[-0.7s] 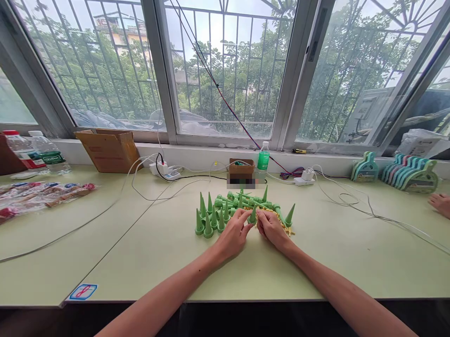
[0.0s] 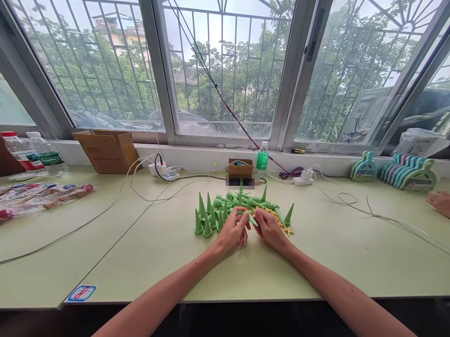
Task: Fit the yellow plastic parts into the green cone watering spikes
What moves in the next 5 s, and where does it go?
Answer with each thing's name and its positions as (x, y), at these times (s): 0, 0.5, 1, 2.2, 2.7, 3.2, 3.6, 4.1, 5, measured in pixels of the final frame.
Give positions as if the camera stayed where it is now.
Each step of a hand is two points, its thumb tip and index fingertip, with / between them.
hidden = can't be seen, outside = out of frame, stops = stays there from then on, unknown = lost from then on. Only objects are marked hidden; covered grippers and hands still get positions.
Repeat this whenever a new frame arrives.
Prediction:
left hand: (249, 213)/(248, 214) (252, 219)/(247, 211) (253, 224)/(250, 210) (247, 211)/(251, 229) (254, 222)/(253, 221) (253, 223)/(256, 215) (249, 213)/(249, 213) (252, 215)/(246, 211) (253, 223)/(249, 206)

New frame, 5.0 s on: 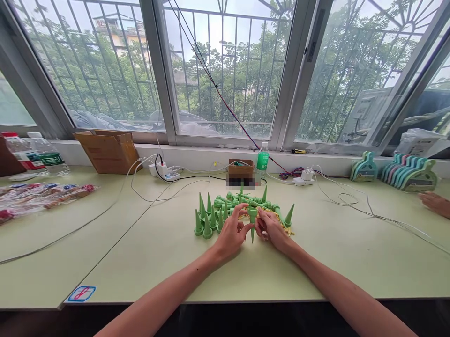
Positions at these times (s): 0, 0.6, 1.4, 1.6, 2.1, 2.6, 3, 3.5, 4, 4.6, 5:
green cone watering spike: (252, 220) (253, 211) (251, 219) (252, 220) (253, 219) (252, 213) (250, 217) (250, 222) (251, 223) (251, 210) (247, 214)
left hand: (253, 223)/(249, 207) (249, 213)/(249, 222) (248, 212)/(252, 230) (252, 217)/(251, 227) (256, 228)/(257, 222) (251, 217)/(250, 212) (249, 212)/(247, 212) (252, 218)/(248, 211) (253, 223)/(251, 211) (251, 216)/(246, 205) (243, 207)/(246, 210)
right hand: (258, 207)/(265, 227) (261, 205)/(259, 221) (256, 212)/(258, 225) (256, 211)/(259, 224) (255, 210)/(262, 230) (260, 206)/(260, 222) (254, 212)/(255, 227) (254, 212)/(258, 227) (255, 208)/(262, 231) (258, 207)/(258, 222) (256, 212)/(256, 226)

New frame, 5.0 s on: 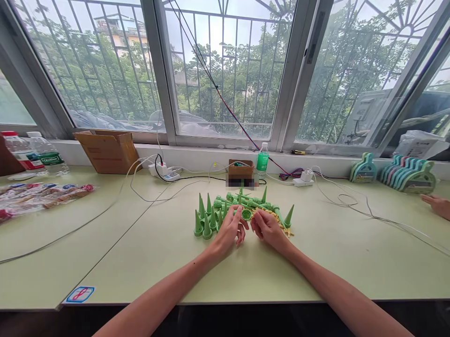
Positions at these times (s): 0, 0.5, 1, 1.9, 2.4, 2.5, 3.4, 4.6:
green cone watering spike: (247, 214) (249, 216) (251, 219) (254, 223) (252, 212) (250, 214) (250, 219) (250, 215)
left hand: (243, 207)/(246, 211) (246, 210)/(247, 210) (249, 214)/(247, 209) (254, 230)/(253, 212) (248, 214)/(247, 208) (246, 210)/(248, 211) (251, 218)/(247, 210) (249, 221)/(246, 208)

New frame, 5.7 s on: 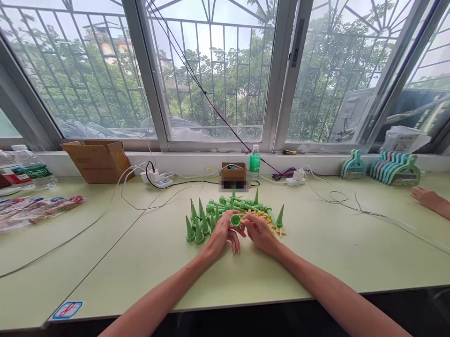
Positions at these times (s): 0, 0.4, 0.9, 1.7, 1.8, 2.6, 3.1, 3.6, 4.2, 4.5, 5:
green cone watering spike: (236, 221) (238, 221) (243, 225) (243, 223) (244, 221) (242, 221) (239, 220) (239, 221) (240, 222) (241, 223) (244, 228)
left hand: (233, 213)/(241, 212) (235, 213)/(240, 214) (239, 219)/(240, 215) (243, 231)/(241, 208) (244, 229)/(241, 207) (244, 221)/(241, 209) (243, 222)/(238, 210) (243, 222)/(238, 210) (242, 221)/(239, 211) (243, 222)/(240, 211) (247, 228)/(246, 217)
right hand: (244, 219)/(243, 230) (246, 217)/(245, 227) (247, 216)/(251, 229) (246, 215)/(257, 238) (247, 214)/(256, 236) (246, 218)/(247, 224) (246, 221)/(243, 207) (246, 220)/(242, 209) (247, 218)/(244, 218) (248, 218)/(245, 220) (249, 213)/(254, 227)

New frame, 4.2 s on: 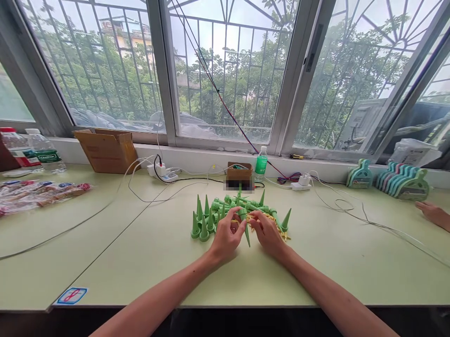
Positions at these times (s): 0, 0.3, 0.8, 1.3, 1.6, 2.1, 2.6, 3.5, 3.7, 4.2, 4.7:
left hand: (247, 221)/(244, 211) (248, 223)/(245, 211) (251, 229)/(251, 218) (249, 225)/(248, 216) (249, 225)/(248, 217) (250, 223)/(246, 215) (241, 212)/(252, 241) (243, 215)/(248, 241) (247, 217)/(251, 233) (255, 231)/(255, 224) (251, 229)/(254, 221)
right hand: (252, 219)/(248, 219) (252, 219)/(249, 221) (254, 214)/(257, 229) (252, 215)/(255, 229) (253, 215)/(255, 229) (257, 212)/(259, 225) (256, 214)/(259, 227) (254, 217)/(252, 226) (255, 217)/(256, 228) (254, 215)/(259, 234) (254, 213)/(259, 235)

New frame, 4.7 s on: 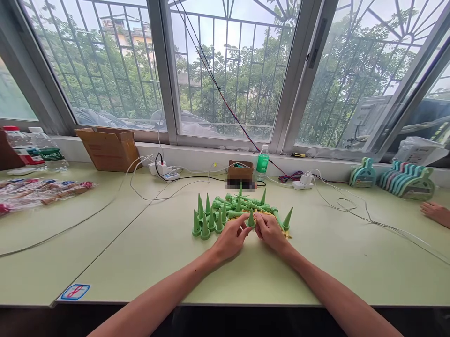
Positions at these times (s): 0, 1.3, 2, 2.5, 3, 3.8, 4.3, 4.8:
left hand: (253, 227)/(255, 219) (251, 229)/(250, 217) (243, 211)/(252, 237) (248, 217)/(247, 230) (254, 228)/(253, 221) (247, 215)/(246, 214) (250, 218)/(248, 215) (251, 219)/(246, 215)
right hand: (255, 212)/(260, 234) (254, 212)/(261, 231) (255, 215)/(255, 230) (254, 216)/(255, 227) (254, 214)/(258, 233) (256, 211)/(256, 227) (252, 215)/(256, 229) (251, 216)/(252, 229)

